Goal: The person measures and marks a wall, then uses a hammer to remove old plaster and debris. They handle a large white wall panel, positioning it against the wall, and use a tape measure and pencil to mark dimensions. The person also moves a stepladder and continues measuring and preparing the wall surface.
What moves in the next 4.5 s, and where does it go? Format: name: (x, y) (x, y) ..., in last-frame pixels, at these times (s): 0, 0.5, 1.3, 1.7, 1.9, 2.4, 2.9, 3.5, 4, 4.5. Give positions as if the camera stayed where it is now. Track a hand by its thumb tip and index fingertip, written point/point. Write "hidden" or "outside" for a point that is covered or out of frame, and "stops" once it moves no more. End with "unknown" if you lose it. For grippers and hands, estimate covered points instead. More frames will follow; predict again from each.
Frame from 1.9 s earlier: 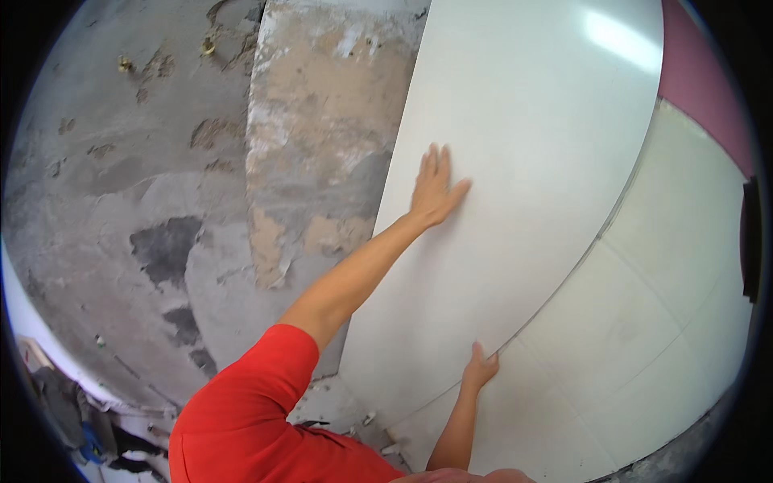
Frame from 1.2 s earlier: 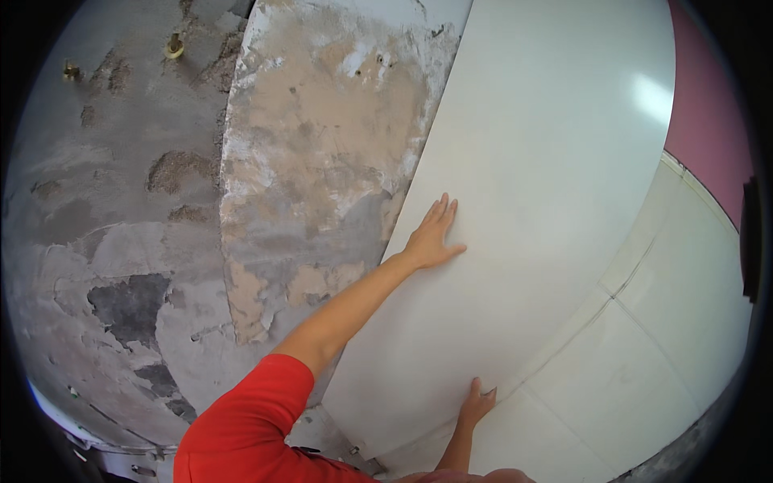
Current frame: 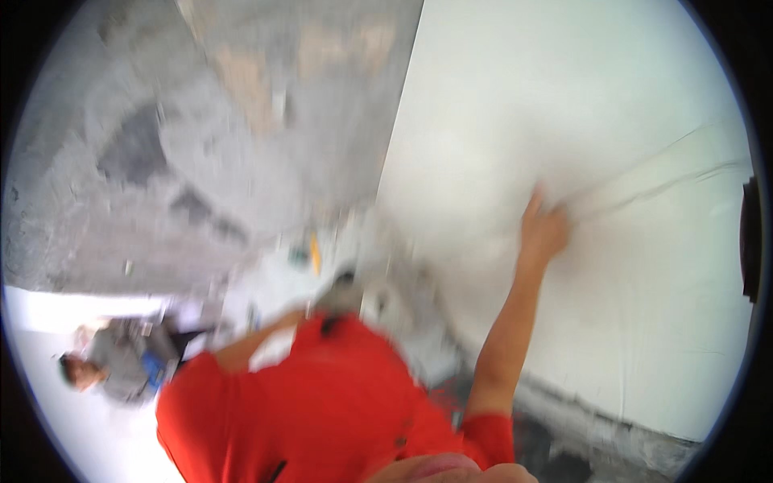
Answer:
grey tape measure: hidden hidden (310, 294) (349, 210) (480, 187) (572, 221) (594, 244) (600, 211) (598, 183) (561, 123)
large white wall panel: (531, 103) outside (484, 169) (529, 146) (546, 126) outside stops
left hand: (317, 319)/(314, 314) (349, 291)/(345, 291) (264, 277)/(263, 283) (336, 165)/(333, 176) (519, 148)/(501, 163) (617, 184)/(603, 195) (566, 226)/(617, 228) (582, 224)/(616, 212) (590, 207)/(607, 192) (566, 144)/(571, 135)
right hand: (537, 187)/(549, 214) (543, 198)/(546, 226) (551, 198)/(558, 230) (538, 198)/(547, 224) (541, 205)/(545, 235) (584, 245)/(568, 216) (590, 227)/(600, 251) (607, 231)/(624, 217) (628, 280)/(631, 277) (605, 474)/(614, 465)

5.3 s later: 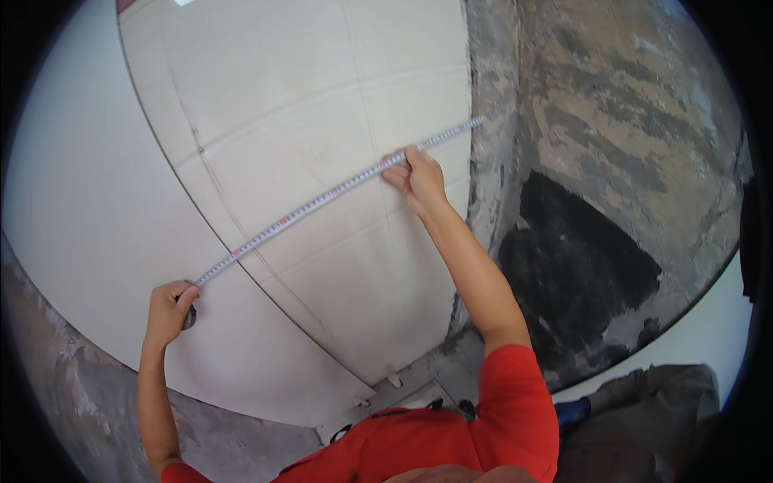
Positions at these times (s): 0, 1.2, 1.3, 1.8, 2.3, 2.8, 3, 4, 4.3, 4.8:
grey tape measure: (186, 314) (194, 294) (198, 288) (208, 266) (211, 273) (185, 303) (191, 308) (197, 308) (207, 304) (214, 303)
left hand: (193, 292)/(190, 301) (200, 273)/(195, 286) (205, 272)/(199, 288) (211, 271)/(205, 274) (196, 284)/(202, 280) (192, 279)/(185, 287) (199, 283)/(192, 297) (211, 284)/(203, 299) (216, 279)/(208, 289) (218, 276)/(209, 287)
right hand: (410, 148)/(397, 153) (443, 142)/(428, 151) (391, 163)/(375, 171) (260, 244)/(264, 235) (251, 239)/(252, 236) (264, 235)/(260, 247) (272, 235)/(264, 242) (282, 234)/(273, 244) (286, 231)/(277, 237) (284, 228)/(274, 237)

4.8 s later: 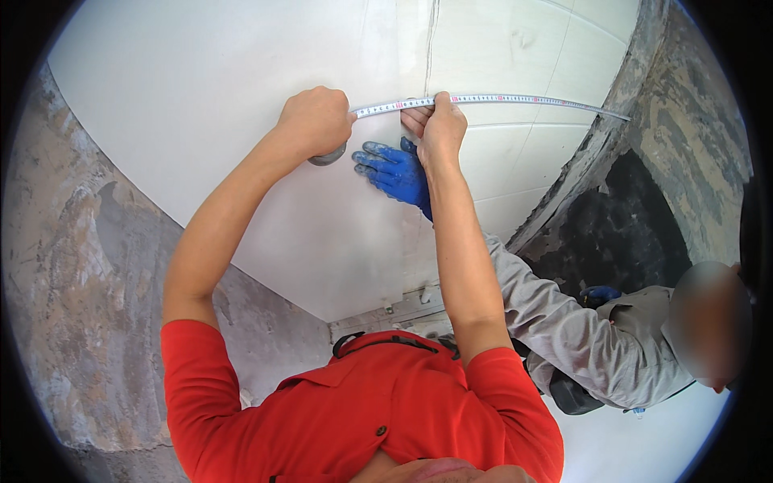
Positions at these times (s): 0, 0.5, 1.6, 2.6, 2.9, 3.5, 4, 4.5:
grey tape measure: (327, 149) (328, 151) (327, 150) outside hidden hidden hidden hidden
left hand: (350, 117)/(330, 128) (351, 118)/(331, 127) (349, 117)/(329, 130) outside unknown
right hand: (445, 93)/(424, 98) (444, 93)/(421, 97) (470, 100)/(425, 102) outside unknown

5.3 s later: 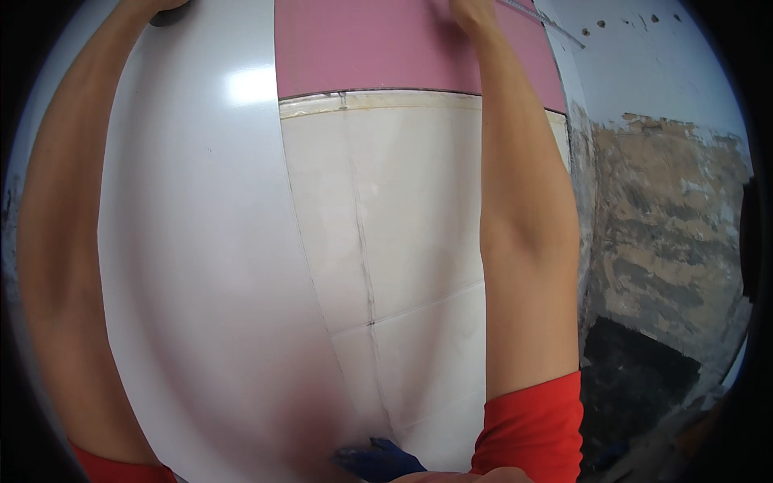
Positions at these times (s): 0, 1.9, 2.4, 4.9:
grey tape measure: (170, 12) (97, 19) (99, 23) hidden

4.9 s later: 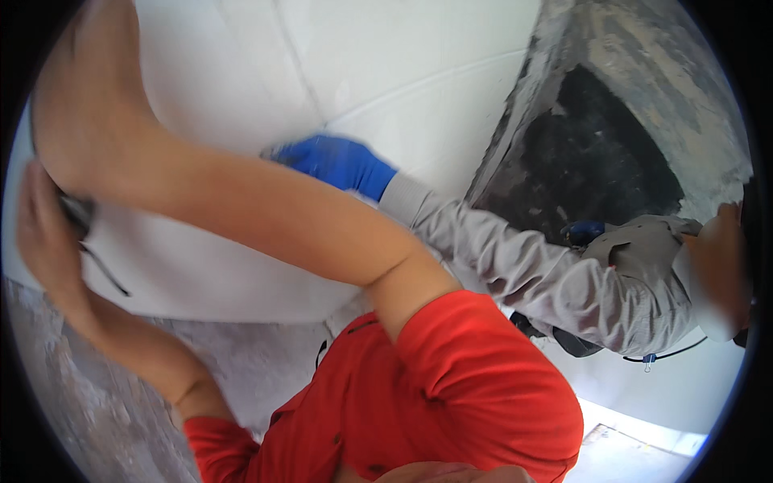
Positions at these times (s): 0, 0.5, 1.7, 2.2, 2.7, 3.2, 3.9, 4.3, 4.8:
grey tape measure: hidden (322, 367) (359, 299) (351, 274) (358, 275) stops

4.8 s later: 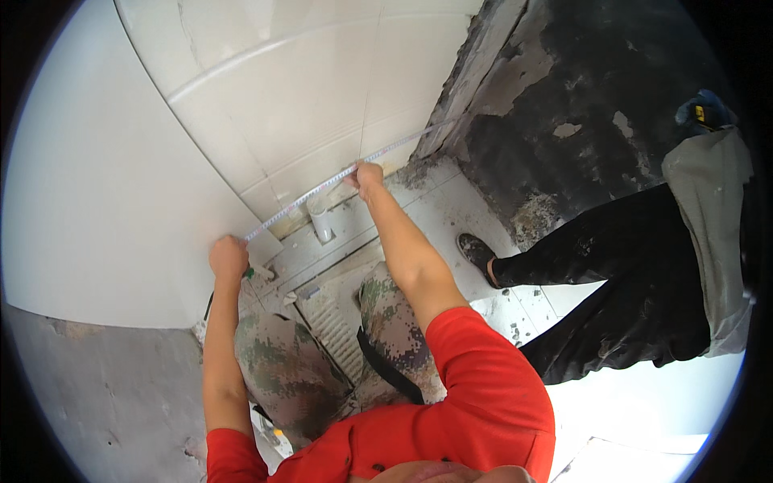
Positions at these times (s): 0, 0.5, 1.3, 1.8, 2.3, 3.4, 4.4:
grey tape measure: (233, 257) (230, 259) (242, 250) (269, 239) (114, 189) hidden hidden
left hand: (245, 243)/(236, 249) (243, 241)/(233, 250) (251, 243)/(243, 248) (281, 220)/(276, 221) (111, 156)/(111, 156) unknown
right hand: (358, 163)/(353, 166) (357, 160)/(351, 165) (365, 163)/(360, 168) (369, 124)/(354, 134) unknown

